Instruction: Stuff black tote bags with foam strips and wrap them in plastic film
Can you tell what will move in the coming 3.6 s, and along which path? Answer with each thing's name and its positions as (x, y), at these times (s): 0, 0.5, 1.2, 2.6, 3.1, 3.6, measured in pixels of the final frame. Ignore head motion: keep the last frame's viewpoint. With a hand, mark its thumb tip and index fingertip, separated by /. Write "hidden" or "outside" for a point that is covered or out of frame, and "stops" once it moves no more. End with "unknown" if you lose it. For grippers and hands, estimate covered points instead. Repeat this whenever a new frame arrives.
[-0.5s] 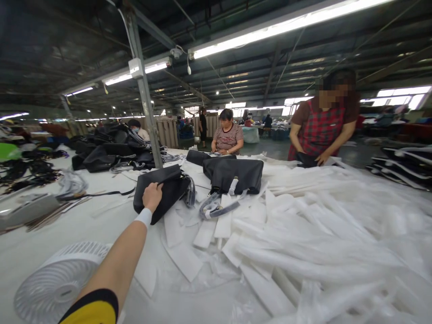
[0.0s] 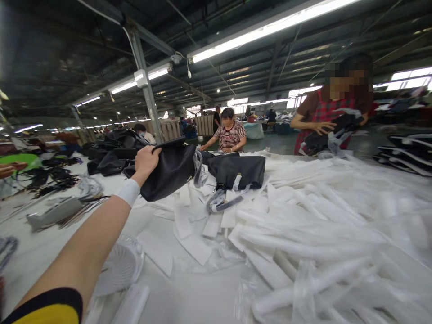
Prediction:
black tote bag with wrapped handles: (169, 169) (155, 211) hidden hidden hidden outside
left hand: (159, 149)/(156, 152) (100, 149)/(122, 161) unknown

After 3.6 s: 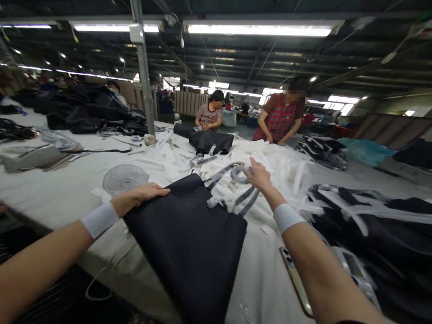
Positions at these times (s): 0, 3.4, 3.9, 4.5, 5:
black tote bag with wrapped handles: (189, 241) (212, 244) (200, 245) (201, 247) (194, 251)
left hand: (173, 195)/(167, 204) (184, 211)/(184, 212) (185, 216)/(189, 211) (193, 250)/(190, 252) (175, 236)/(177, 239)

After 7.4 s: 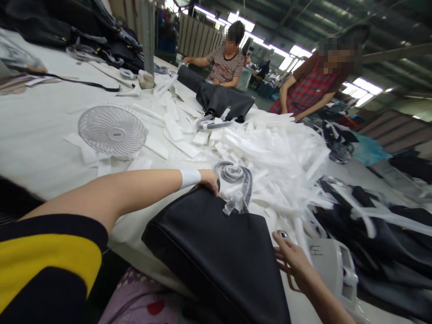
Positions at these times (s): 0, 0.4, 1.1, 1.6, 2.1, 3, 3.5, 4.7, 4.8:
black tote bag with wrapped handles: (217, 252) (214, 244) (213, 233) (211, 236) (212, 238) (216, 249) (213, 249) (209, 231) (209, 232)
left hand: (218, 195)/(216, 188) (204, 179)/(201, 179) (204, 198)/(198, 169) (188, 199)/(189, 183) (179, 212)/(185, 210) (170, 235)/(182, 210) (179, 214)/(172, 216) (184, 202)/(173, 199) (188, 205)/(182, 194)
right hand: (271, 231)/(266, 240) (254, 212)/(253, 215) (251, 210)/(252, 213) (243, 241)/(247, 229) (248, 238)/(251, 246) (260, 270)/(256, 261) (249, 262)/(253, 249) (226, 224)/(231, 220) (225, 225)/(231, 220)

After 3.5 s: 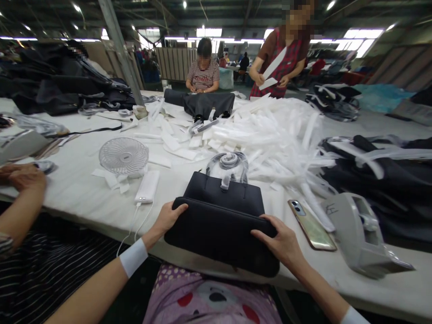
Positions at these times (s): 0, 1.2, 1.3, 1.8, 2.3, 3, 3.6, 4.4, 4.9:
black tote bag with wrapped handles: (221, 225) (218, 215) (218, 215) (216, 217) (223, 220) (222, 219) (227, 216) (223, 217) (224, 220)
white foam strip: hidden hidden hidden hidden (282, 167) (272, 153) (257, 132) (241, 199) (248, 190)
left hand: (186, 204)/(183, 210) (190, 196)/(182, 198) (193, 196)/(187, 190) (232, 217)/(232, 200) (233, 216)/(233, 199) (234, 217)/(233, 200) (232, 216)/(229, 198) (238, 217)/(225, 199) (240, 214)/(223, 206)
right hand: (253, 227)/(257, 218) (230, 205)/(235, 201) (230, 206)/(236, 202) (244, 199)/(241, 197) (279, 179)/(278, 177) unknown

